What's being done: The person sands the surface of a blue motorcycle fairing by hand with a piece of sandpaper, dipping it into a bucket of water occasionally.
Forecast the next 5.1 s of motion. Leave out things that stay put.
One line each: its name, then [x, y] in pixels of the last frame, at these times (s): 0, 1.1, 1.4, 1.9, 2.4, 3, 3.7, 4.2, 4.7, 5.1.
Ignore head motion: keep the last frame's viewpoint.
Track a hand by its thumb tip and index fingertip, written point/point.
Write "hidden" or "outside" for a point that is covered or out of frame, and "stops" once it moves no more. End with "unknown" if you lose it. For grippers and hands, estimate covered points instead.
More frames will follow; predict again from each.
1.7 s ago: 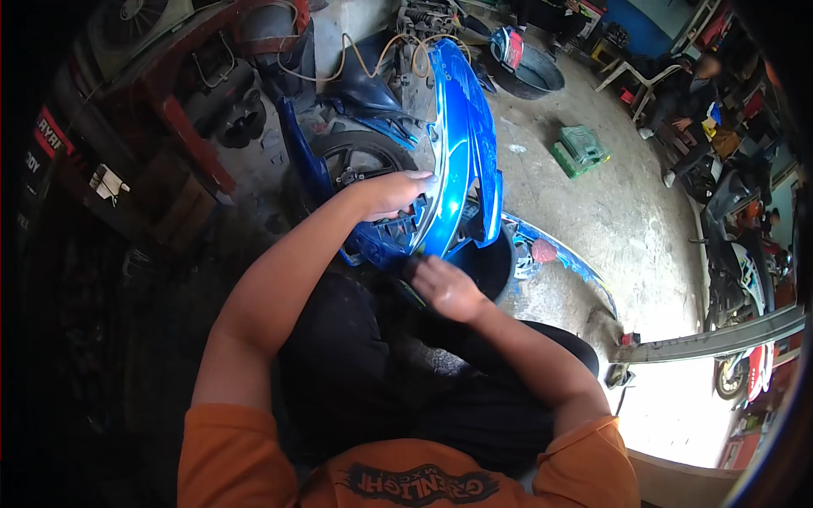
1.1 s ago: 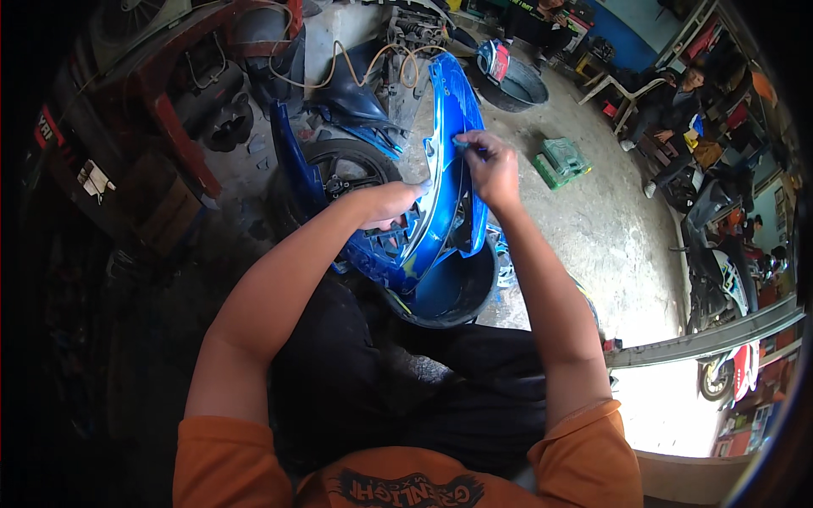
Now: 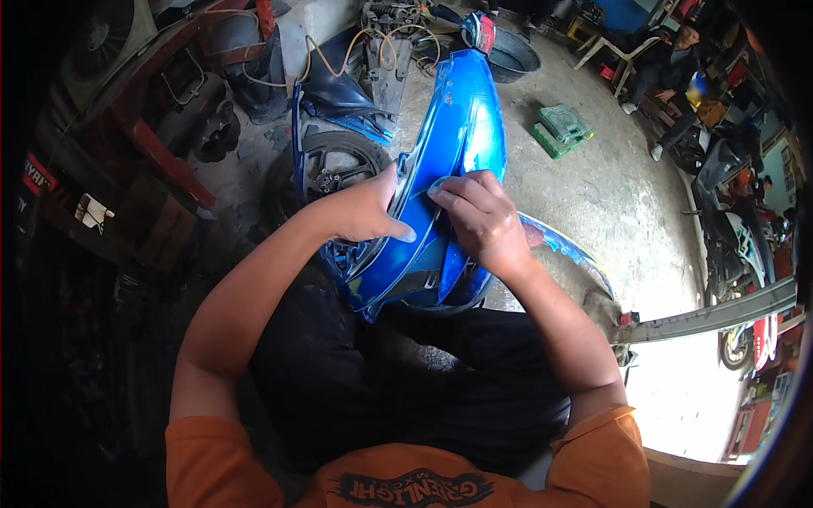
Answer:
blue motorcycle fairing: [447, 165] [443, 196] [439, 201] [440, 201] [447, 187] [452, 183] [435, 179] [438, 175] stops
small piece of sandpaper: [440, 187] [417, 144] [428, 163] [425, 179] [437, 139] [461, 82] [438, 140] [454, 160] [433, 197] [435, 190]
left hand: [411, 239]/[408, 163] [401, 256]/[402, 192] [400, 254]/[405, 190] [402, 249]/[401, 180] [405, 256]/[401, 185] [405, 248]/[399, 172] [399, 248]/[390, 177] [395, 248]/[392, 178] [396, 245]/[402, 185] [398, 238]/[405, 183]
right hand: [458, 210]/[440, 187] [438, 168]/[416, 151] [452, 188]/[432, 172] [454, 198]/[437, 184] [459, 164]/[440, 147] [474, 101]/[466, 80] [459, 166]/[442, 146] [471, 187]/[458, 160] [455, 214]/[442, 194] [448, 210]/[441, 193]

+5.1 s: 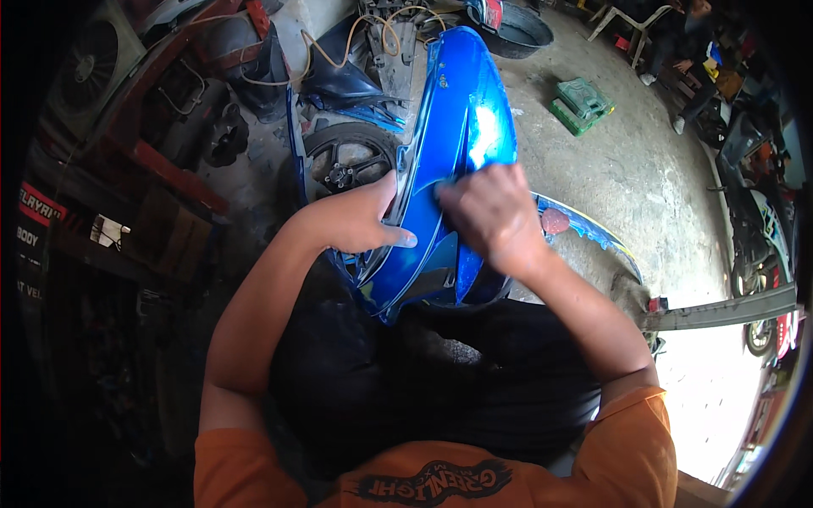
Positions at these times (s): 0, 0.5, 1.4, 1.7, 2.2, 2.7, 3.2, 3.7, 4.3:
blue motorcycle fairing: [448, 163] [456, 160] [455, 163] [445, 167] [450, 167] [446, 168] [431, 168] [426, 168] [421, 169]
small piece of sandpaper: [442, 189] [482, 125] [473, 39] [481, 114] [481, 64] [489, 95] [476, 141] [454, 175] [448, 260]
left hand: [408, 241]/[412, 179] [408, 237]/[410, 171] [410, 241]/[382, 168] [405, 239]/[377, 166] [409, 244]/[378, 170] [400, 236]/[384, 171] [387, 235]/[384, 169] [387, 231]/[383, 172] [386, 228]/[384, 163]
right hand: [459, 209]/[448, 192] [486, 137]/[487, 125] [485, 50]/[479, 39] [486, 123]/[482, 109] [481, 70]/[482, 65] [497, 97]/[499, 92] [491, 159]/[483, 146] [469, 196]/[465, 190] [467, 275]/[452, 263]

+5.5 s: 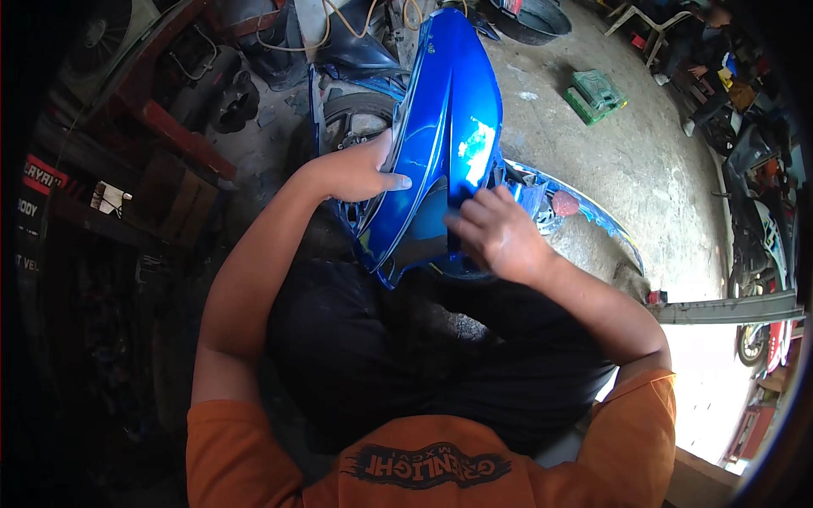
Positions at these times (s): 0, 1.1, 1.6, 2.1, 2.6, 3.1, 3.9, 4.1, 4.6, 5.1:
blue motorcycle fairing: [442, 132] [439, 136] [441, 133] [433, 149] [450, 143] [463, 137] [487, 126] [514, 106] [493, 108] [484, 102]
small piece of sandpaper: [452, 216] [451, 249] [450, 192] [430, 134] [442, 65] [455, 47] [521, 131] [566, 130] [548, 218] [513, 239]
left hand: [406, 182]/[403, 130] [409, 186]/[410, 131] [408, 186]/[409, 128] [411, 192]/[398, 139] [417, 194]/[399, 136] unknown
right hand: [465, 246]/[456, 228] [473, 262]/[451, 249] [476, 215]/[450, 195] [454, 156]/[435, 140] [460, 87]/[451, 73] [466, 63]/[458, 48] [532, 149]/[522, 134] [574, 143]/[566, 125] [557, 209]/[546, 205] [516, 236]/[512, 231]

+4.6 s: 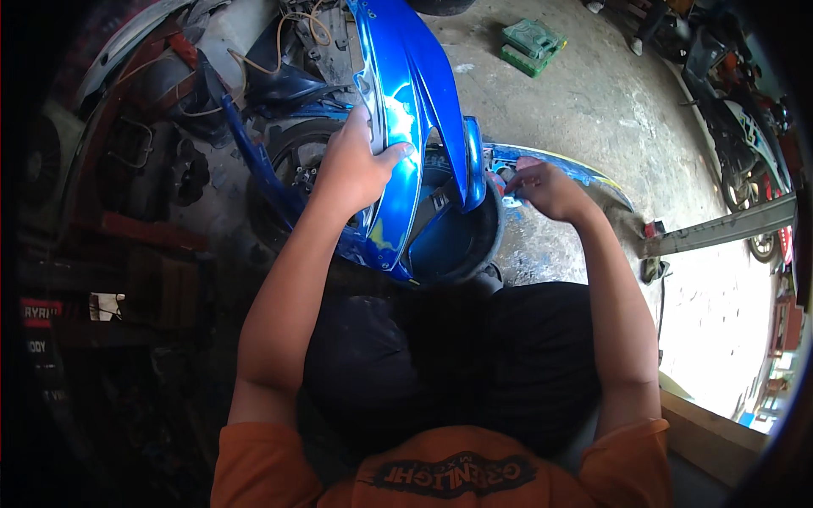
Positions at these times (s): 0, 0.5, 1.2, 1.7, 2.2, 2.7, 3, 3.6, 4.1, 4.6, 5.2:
blue motorcycle fairing: [414, 112] [403, 109] [398, 97] [399, 110] [407, 109] [404, 110] [396, 112] [389, 117] [400, 108] [407, 100] [459, 104]
small piece of sandpaper: [511, 198] [485, 224] [468, 226] [494, 202] [508, 172] hidden hidden hidden hidden hidden hidden
round blue and red sanding pad: [495, 182] [495, 182] [495, 182] [495, 182] [495, 182] [495, 182] [492, 179] [488, 180] [490, 138] [506, 51] [532, 131]
left hand: [403, 146]/[379, 127] [397, 141]/[370, 123] [408, 146]/[378, 124] [397, 164]/[368, 146] [398, 165]/[370, 145] [398, 169]/[368, 145] [393, 173]/[360, 149] [388, 178]/[354, 153] [398, 161]/[369, 150] [405, 157]/[379, 147] [451, 180]/[432, 167]
right hand: [517, 187]/[505, 185] [487, 221]/[482, 216] [483, 225]/[472, 220] [490, 213]/[487, 198] [503, 172]/[507, 165] [493, 185]/[509, 185] [492, 182]/[507, 186] [471, 175]/[485, 180] [498, 137]/[502, 138] [505, 43]/[509, 33] [544, 127]/[552, 113]

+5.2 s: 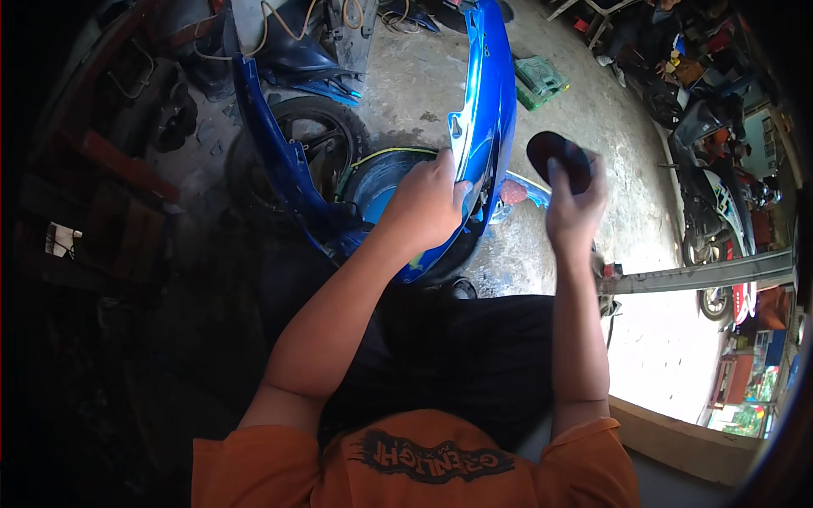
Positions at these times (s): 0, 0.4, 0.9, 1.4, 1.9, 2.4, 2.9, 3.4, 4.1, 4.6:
blue motorcycle fairing: [488, 121] [497, 125] [481, 132] [475, 122] [461, 118] [453, 121] [466, 129] [469, 130] stops
round blue and red sanding pad: [558, 160] [491, 182] [464, 194] [466, 175] [482, 157] [467, 178] [465, 190] [461, 200] [480, 176] [484, 175]
left hand: [463, 185]/[447, 169] [458, 199]/[441, 183] [458, 236]/[438, 192] [457, 222]/[429, 174] [439, 203]/[419, 171] [412, 157]/[419, 157] [420, 153]/[440, 172] [421, 166]/[438, 171] [421, 152]/[446, 172] [429, 169]/[447, 182]
right hand: [557, 160]/[566, 150] [485, 194]/[488, 175] [464, 211]/[461, 194] [472, 198]/[464, 174] [480, 192]/[475, 166] [479, 201]/[467, 175] [467, 205]/[462, 192] [459, 215]/[456, 204] [475, 196]/[476, 177] [482, 186]/[487, 169]

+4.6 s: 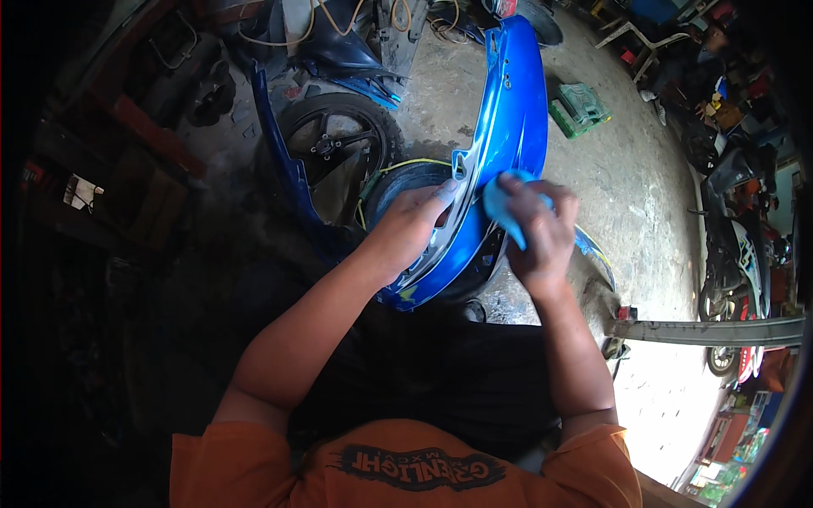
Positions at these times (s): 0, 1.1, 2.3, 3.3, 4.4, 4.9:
round blue and red sanding pad: [511, 203] [465, 237] [506, 210] [481, 222] [473, 230] [467, 228]
left hand: [455, 187]/[471, 202] [440, 183]/[454, 198] [436, 179]/[447, 199] [432, 182]/[442, 204] [437, 180]/[453, 203] [439, 179]/[457, 206]
right hand: [507, 213]/[515, 195] [470, 253]/[467, 238] [503, 221]/[504, 206] [484, 241]/[478, 223] [474, 249]/[469, 225] [459, 252]/[455, 233]

